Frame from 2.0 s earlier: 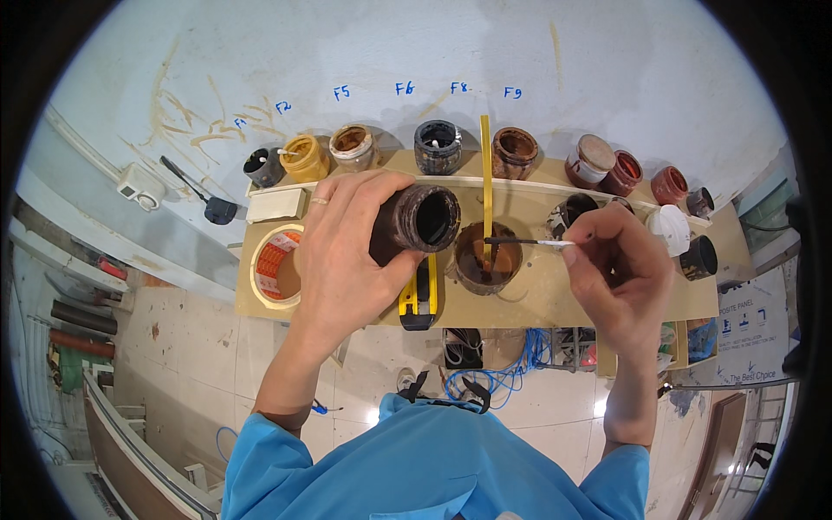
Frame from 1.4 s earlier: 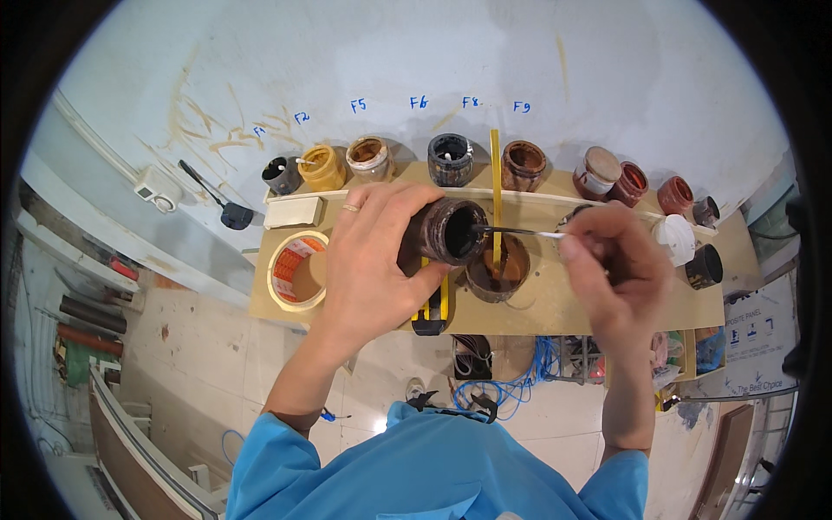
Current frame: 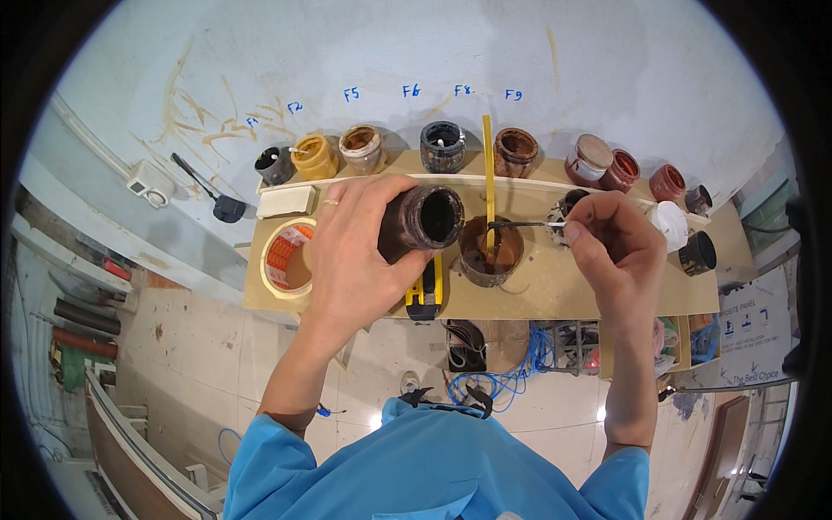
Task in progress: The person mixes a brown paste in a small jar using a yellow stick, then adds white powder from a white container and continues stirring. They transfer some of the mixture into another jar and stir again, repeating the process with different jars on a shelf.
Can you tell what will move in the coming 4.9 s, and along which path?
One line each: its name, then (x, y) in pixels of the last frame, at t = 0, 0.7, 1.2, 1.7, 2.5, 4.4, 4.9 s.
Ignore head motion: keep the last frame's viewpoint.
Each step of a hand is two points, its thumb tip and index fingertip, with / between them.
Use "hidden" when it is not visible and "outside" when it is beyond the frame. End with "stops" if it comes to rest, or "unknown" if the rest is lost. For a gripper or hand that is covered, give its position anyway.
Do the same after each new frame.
dark brown pigment jar: (424, 218) (435, 219) (384, 182) (450, 184) (515, 216) hidden hidden
mixing jar of brown paste: (491, 251) (491, 251) (490, 248) (518, 260) (550, 402) (478, 457) (468, 457)
yellow stirring stick: (490, 186) (490, 186) (490, 186) (534, 199) (578, 354) (515, 505) (504, 504)
pigment-coated cotton swab: (526, 225) (502, 208) (403, 180) (474, 183) (531, 205) hidden hidden
left hand: (419, 243)/(411, 187) (436, 255)/(420, 188) (402, 215)/(370, 162) (457, 216)/(434, 166) (537, 430)/(545, 360) (470, 471)/(479, 440) (462, 470)/(467, 439)
right hand: (568, 227)/(573, 225) (534, 204)/(538, 206) (464, 267)/(514, 165) (489, 282)/(540, 184) (518, 440)/(592, 343) (506, 494)/(503, 490) (498, 492)/(495, 484)

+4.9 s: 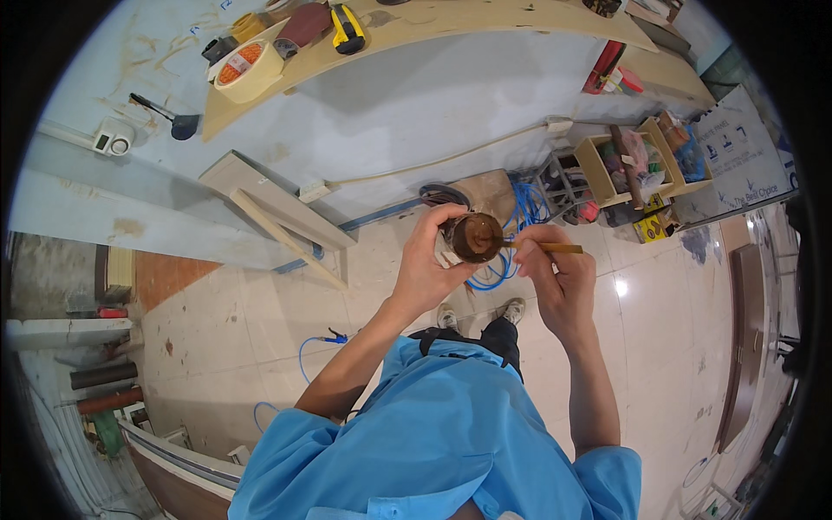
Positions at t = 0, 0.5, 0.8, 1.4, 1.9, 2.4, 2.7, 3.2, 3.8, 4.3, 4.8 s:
mixing jar of brown paste: (474, 237) (471, 240) (472, 240) (473, 242) (473, 248) (473, 251) (473, 250) (472, 250) (475, 254) (474, 256) (468, 255)
yellow stirring stick: (536, 246) (526, 250) (529, 250) (528, 250) (526, 253) (525, 262) (520, 267) (518, 262) (524, 251) (531, 256) (525, 260)
left hand: (476, 263)/(462, 210) (476, 265)/(460, 215) (476, 265)/(460, 215) (482, 267)/(462, 217) (482, 272)/(462, 222) (482, 274)/(462, 225) (482, 274)/(461, 225) (483, 275)/(461, 225) (479, 275)/(463, 229) (481, 278)/(461, 232) (478, 279)/(457, 233)
right hand: (523, 245)/(515, 242) (516, 247)/(508, 247) (518, 246)/(510, 243) (520, 250)/(513, 248) (518, 254)/(511, 254) (519, 260)/(508, 265) (512, 263)/(505, 262) (510, 257)/(503, 261) (518, 253)/(513, 254) (526, 256)/(514, 263) (523, 259)/(511, 266)

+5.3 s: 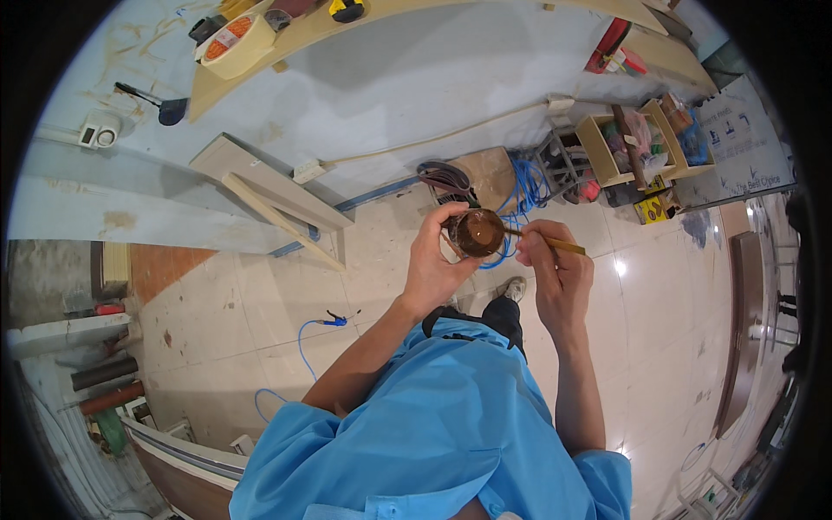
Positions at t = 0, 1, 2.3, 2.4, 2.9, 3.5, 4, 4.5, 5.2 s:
mixing jar of brown paste: (476, 233) (473, 219) (474, 197) (477, 198) (489, 215) (493, 232) stops
yellow stirring stick: (537, 239) (526, 232) (540, 204) (538, 204) (540, 210) (531, 212) (536, 217) (541, 223) (550, 233)
left hand: (485, 256)/(463, 207) (482, 243)/(459, 194) (484, 223)/(456, 173) (486, 224)/(458, 174) (497, 244)/(475, 193) (499, 261)/(485, 208) stops
right hand: (531, 237)/(518, 245) (520, 225)/(509, 229) (530, 199)/(518, 207) (532, 202)/(520, 212) (533, 208)/(528, 217) (524, 212)/(522, 219) (530, 216)/(528, 229) (535, 224)/(534, 232) (540, 234)/(533, 244)

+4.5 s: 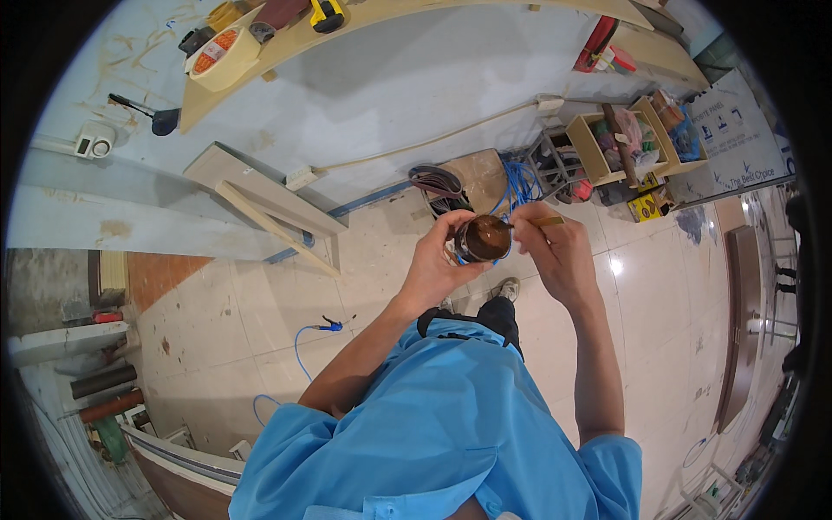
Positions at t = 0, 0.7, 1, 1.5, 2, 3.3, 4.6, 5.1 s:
mixing jar of brown paste: (482, 239) (483, 237) (480, 236) (475, 233) (477, 233) (480, 203) outside outside
yellow stirring stick: (525, 224) (535, 233) (533, 245) (530, 247) (532, 239) (540, 198) outside outside
left hand: (488, 269)/(474, 216) (488, 266)/(473, 213) (486, 266)/(471, 215) (478, 260)/(463, 209) (480, 257)/(464, 207) (491, 232)/(470, 180) (532, 10)/outside (525, 13)/outside
right hand: (519, 225)/(519, 233) (524, 235)/(518, 245) (525, 240)/(515, 250) (523, 242)/(514, 243) (526, 234)/(515, 238) (534, 193)/(520, 196) outside outside

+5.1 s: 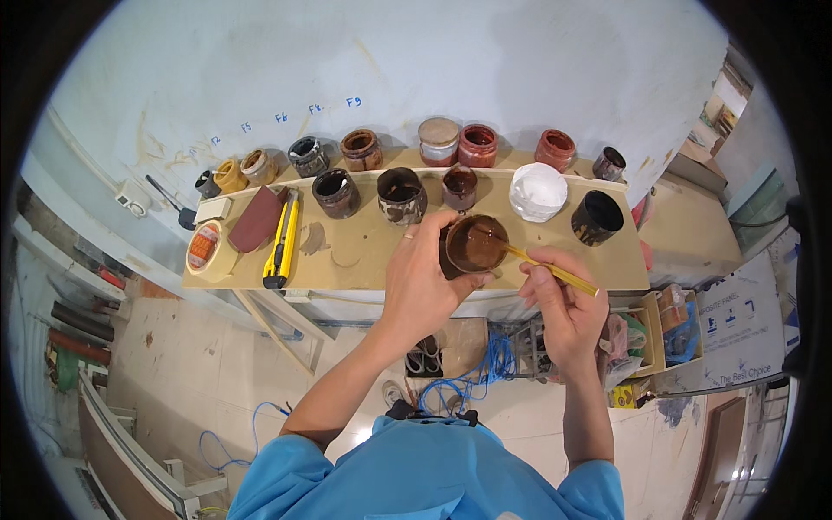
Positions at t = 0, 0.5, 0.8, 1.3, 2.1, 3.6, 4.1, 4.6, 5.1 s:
mixing jar of brown paste: (474, 246) (474, 253) (478, 249) (477, 242) (472, 230) stops
yellow stirring stick: (539, 264) (534, 274) (546, 271) (538, 262) (525, 242) (524, 248) stops
left hand: (482, 277)/(456, 221) (475, 276)/(462, 221) (481, 277)/(464, 218) (485, 273)/(456, 215) (486, 265)/(451, 208) (441, 283)/(414, 228) stops
right hand: (537, 273)/(530, 250) (536, 285)/(528, 269) (548, 276)/(535, 267) (547, 263)/(536, 254) (533, 250)/(541, 225) (508, 269)/(522, 240) (504, 268)/(516, 243) (502, 270)/(512, 255) (502, 270)/(512, 255)

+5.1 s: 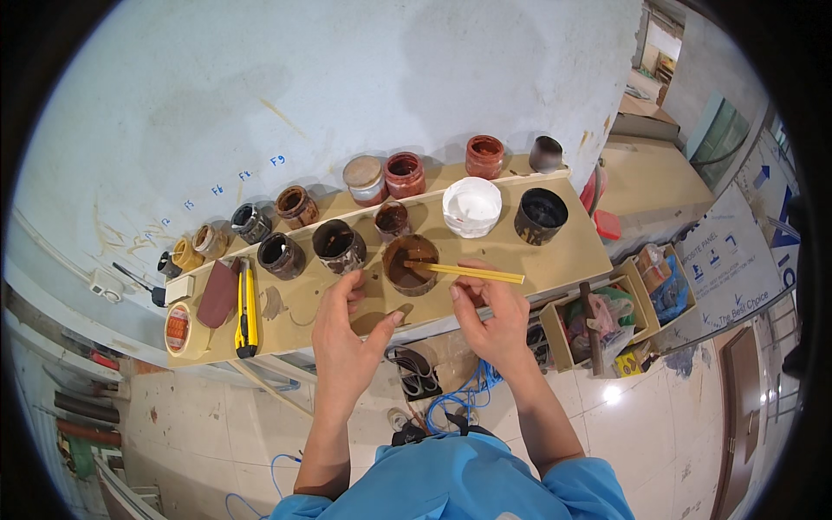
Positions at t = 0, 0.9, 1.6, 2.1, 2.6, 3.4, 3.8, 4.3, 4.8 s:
small jar of black pigment: (546, 153) (546, 153) (544, 149) (544, 149) (529, 348) (444, 362) (431, 357) (445, 337) (427, 339)
thin swab with dark tip: (515, 172) (515, 172) (515, 172) (515, 172) (515, 172) (554, 150) (566, 169) (473, 332) (445, 338)
left hand: (396, 318)/(358, 274) (390, 316)/(356, 273) (385, 311)/(357, 274) (384, 311)/(355, 273) (495, 402)/(481, 341) (454, 376)/(432, 340) (447, 372)/(422, 331) (444, 355)/(426, 316) (428, 351)/(409, 321)
right hand: (455, 291)/(461, 275) (569, 234)/(577, 211) (539, 165)/(544, 132) (546, 170)/(549, 127) (521, 382)/(536, 319) (564, 163)/(573, 164) (595, 179)/(594, 174) (512, 343)/(505, 333) (465, 354)/(466, 348)

